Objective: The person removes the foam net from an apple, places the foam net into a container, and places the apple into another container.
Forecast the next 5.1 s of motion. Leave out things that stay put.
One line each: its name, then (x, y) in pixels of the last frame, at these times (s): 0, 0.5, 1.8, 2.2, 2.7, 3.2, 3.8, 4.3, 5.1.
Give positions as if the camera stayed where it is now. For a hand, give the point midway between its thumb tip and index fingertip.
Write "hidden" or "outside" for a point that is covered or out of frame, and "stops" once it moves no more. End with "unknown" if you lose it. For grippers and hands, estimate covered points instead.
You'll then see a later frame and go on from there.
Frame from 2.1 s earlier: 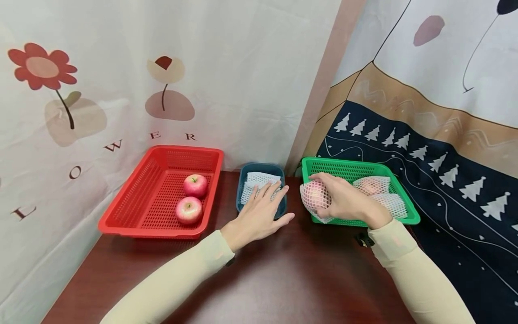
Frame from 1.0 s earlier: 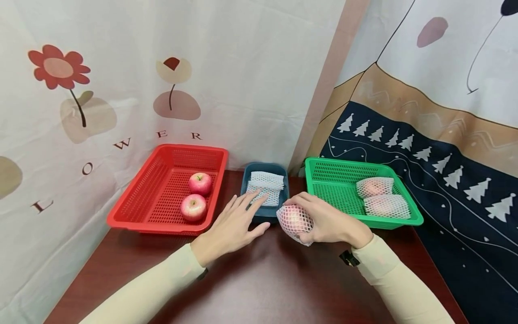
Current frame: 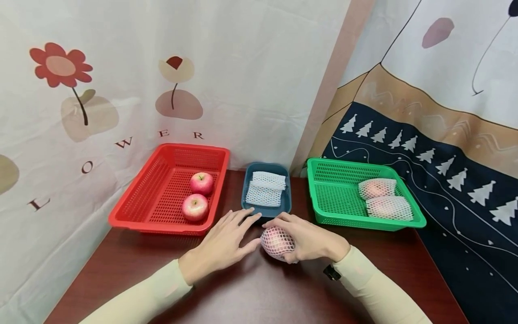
red-yellow apple: (278, 241) (274, 246) (272, 247) (274, 246) (277, 235) (277, 235) (272, 237) (270, 237) (265, 232)
white foam net: (278, 243) (274, 247) (272, 248) (274, 247) (276, 236) (277, 236) (278, 237) (279, 237) (278, 232)
left hand: (253, 228) (250, 231) (250, 234) (249, 233) (251, 234) (255, 233) (262, 238) (263, 237) (260, 232)
right hand: (267, 242) (265, 248) (262, 250) (264, 246) (266, 236) (266, 236) (266, 237) (267, 235) (268, 232)

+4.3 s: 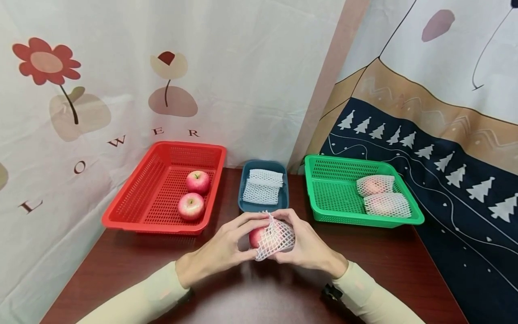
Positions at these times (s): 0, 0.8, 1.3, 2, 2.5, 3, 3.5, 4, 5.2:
red-yellow apple: (267, 237) (262, 231) (256, 225) (252, 221) (242, 212) (235, 206) (230, 200) (224, 196) (216, 192)
white foam net: (276, 237) (275, 231) (270, 227) (271, 226) (271, 222) (272, 205) (266, 191) (264, 188) (258, 191)
left hand: (259, 237) (257, 232) (253, 229) (249, 223) (240, 215) (232, 207) (228, 201) (222, 197) (215, 193)
right hand: (264, 235) (265, 231) (269, 227) (266, 220) (267, 218) (274, 203) (273, 191) (270, 184) (259, 194)

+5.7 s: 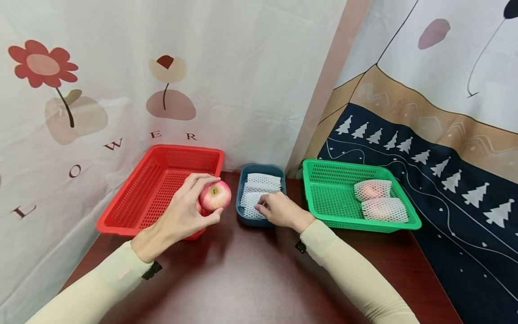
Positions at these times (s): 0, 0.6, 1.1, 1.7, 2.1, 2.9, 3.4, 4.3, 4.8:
red-yellow apple: (215, 196) (213, 194) (208, 188) (196, 182) (184, 176) (173, 167) (171, 165) (173, 169) (173, 174)
left hand: (213, 197) (212, 195) (204, 188) (193, 180) (180, 175) (168, 166) (166, 163) (164, 168) (167, 170)
right hand: (250, 210) (249, 214) (253, 207) (263, 202) (270, 198) (292, 192) (303, 190) (315, 190) (321, 190)

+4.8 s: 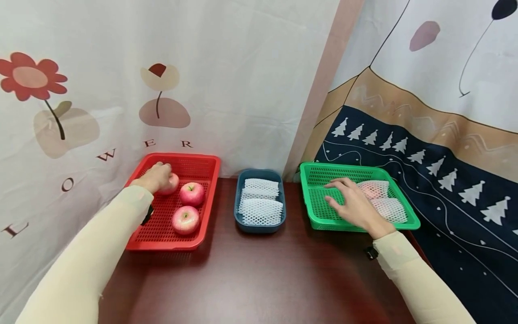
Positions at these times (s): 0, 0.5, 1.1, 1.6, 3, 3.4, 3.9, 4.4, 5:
white foam net: (375, 189) (375, 189) (375, 189) (375, 189) (375, 189) (375, 189) (375, 189) (363, 192) (366, 190)
left hand: (162, 178) (160, 176) (172, 167) (189, 172) (262, 191) (277, 195) (295, 199) (306, 200) (310, 200)
right hand: (319, 193) (325, 192) (337, 187) (350, 183) (353, 184) (353, 185) (354, 189) (355, 192) (358, 195)

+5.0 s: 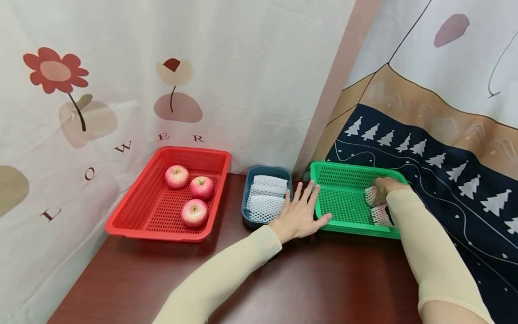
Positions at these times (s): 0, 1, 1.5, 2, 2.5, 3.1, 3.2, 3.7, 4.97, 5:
red-yellow apple: (376, 194) (376, 194) (372, 190) (369, 185) (357, 188) (344, 187) (341, 188) (329, 195) (286, 233) (285, 234)
white foam net: (372, 195) (374, 197) (375, 195) (373, 193) (368, 204) (358, 219) (352, 225) (332, 241) (279, 248) (278, 248)
right hand: (370, 197) (367, 194) (363, 189) (360, 184) (347, 187) (334, 187) (331, 187) (316, 193) (274, 233) (274, 234)

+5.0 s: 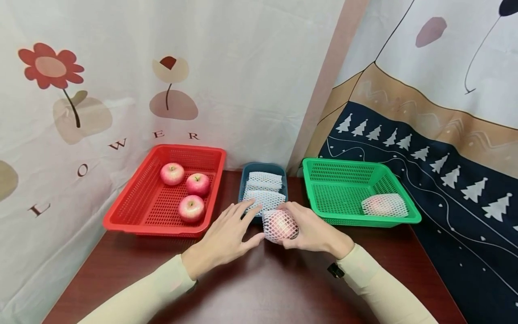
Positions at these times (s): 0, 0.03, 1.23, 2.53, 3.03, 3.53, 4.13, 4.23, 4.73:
red-yellow apple: (282, 225) (281, 226) (268, 241) (272, 226) (269, 228) (265, 231) (263, 233) (262, 233) (255, 226)
white foam net: (279, 226) (278, 227) (267, 241) (272, 226) (273, 228) (275, 230) (275, 232) (276, 231) (269, 226)
left hand: (255, 221) (255, 222) (247, 231) (246, 225) (254, 225) (262, 231) (262, 233) (261, 231) (256, 226)
right hand: (271, 225) (270, 226) (261, 241) (264, 228) (261, 228) (260, 227) (259, 225) (259, 225) (268, 227)

